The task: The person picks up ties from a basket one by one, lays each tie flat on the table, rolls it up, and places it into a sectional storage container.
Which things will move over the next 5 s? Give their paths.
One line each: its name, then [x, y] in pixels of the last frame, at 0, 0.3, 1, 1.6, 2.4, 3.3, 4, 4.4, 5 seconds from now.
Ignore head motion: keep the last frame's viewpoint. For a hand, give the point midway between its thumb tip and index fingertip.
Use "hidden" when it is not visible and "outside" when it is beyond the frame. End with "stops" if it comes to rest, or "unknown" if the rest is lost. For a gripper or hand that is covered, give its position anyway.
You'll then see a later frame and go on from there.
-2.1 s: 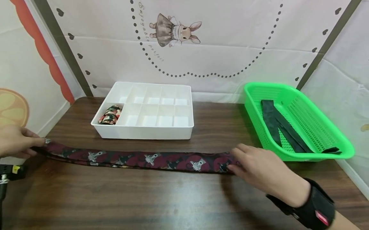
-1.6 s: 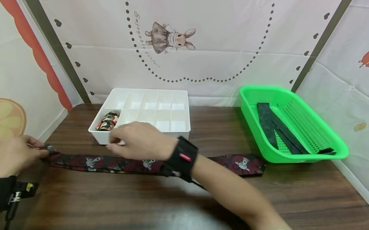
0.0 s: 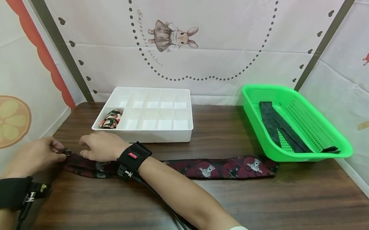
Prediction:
left hand: [55, 153] [67, 158] unknown
right hand: [74, 148] [75, 146] [61, 152] [62, 154] [66, 154] [71, 154] [74, 156] [76, 155] [78, 154]

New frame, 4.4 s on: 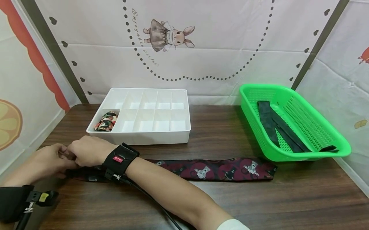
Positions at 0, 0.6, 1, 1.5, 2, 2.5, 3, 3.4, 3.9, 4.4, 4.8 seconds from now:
maroon patterned necktie: [179, 168] [179, 168] [180, 168] [180, 168] [182, 167] [182, 167] [182, 166] [183, 166] [185, 166] stops
left hand: [71, 163] [74, 163] [75, 164] [80, 164] [80, 162] [81, 159] [81, 162] [84, 157] [86, 160] [88, 161] [90, 162]
right hand: [70, 159] [73, 158] [72, 160] [75, 160] [82, 158] [81, 157] [82, 158] [85, 159] [87, 162] stops

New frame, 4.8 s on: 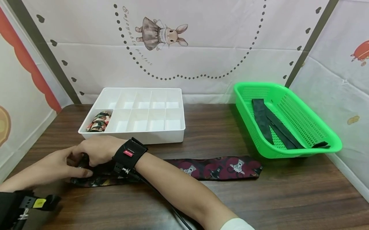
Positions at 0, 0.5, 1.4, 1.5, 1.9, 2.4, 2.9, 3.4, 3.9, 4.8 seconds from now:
maroon patterned necktie: [182, 165] [182, 166] [186, 166] [186, 166] [188, 167] [191, 167] [192, 167] [195, 167] [195, 168] [140, 178]
left hand: [82, 163] [82, 167] [88, 168] [88, 168] [88, 170] [88, 172] [90, 172] [94, 171] [92, 167] [103, 169]
right hand: [80, 163] [82, 162] [85, 164] [87, 165] [90, 164] [92, 164] [92, 167] [93, 167] [92, 168] [100, 171]

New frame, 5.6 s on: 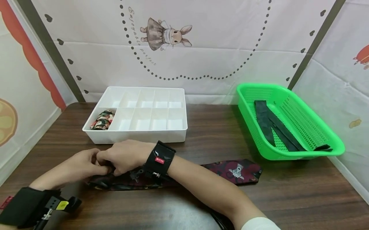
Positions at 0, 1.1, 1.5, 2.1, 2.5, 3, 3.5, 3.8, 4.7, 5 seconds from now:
left hand: [100, 165] [107, 169] [104, 165] [107, 169] [108, 165] [107, 169] [107, 167] [105, 167] [110, 165] [111, 166]

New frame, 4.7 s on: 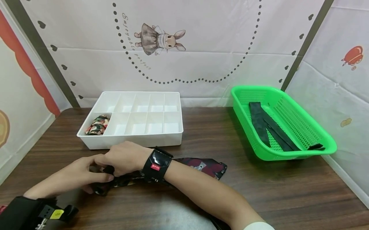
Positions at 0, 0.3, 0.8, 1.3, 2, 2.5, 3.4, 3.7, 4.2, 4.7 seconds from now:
left hand: [105, 170] [106, 171] [107, 171] [103, 164] [109, 166] [105, 162] [111, 164] [107, 164] [104, 164] [104, 163]
right hand: [104, 170] [102, 171] [107, 173] [103, 169] [109, 169] [111, 166] [113, 166] [106, 166] [104, 165] [108, 165]

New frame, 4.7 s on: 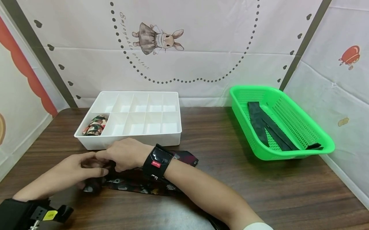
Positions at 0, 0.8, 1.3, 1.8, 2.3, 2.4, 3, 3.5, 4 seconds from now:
maroon patterned necktie: [133, 183] [130, 187] [124, 187] [122, 186] [121, 186] [120, 186] [132, 183] stops
left hand: [101, 162] [103, 166] [106, 163] [104, 164] [99, 164] [98, 164] [95, 162] [94, 161] [94, 157]
right hand: [105, 164] [109, 165] [107, 165] [110, 161] [113, 159] [112, 159] [114, 159] [112, 156] [108, 158]

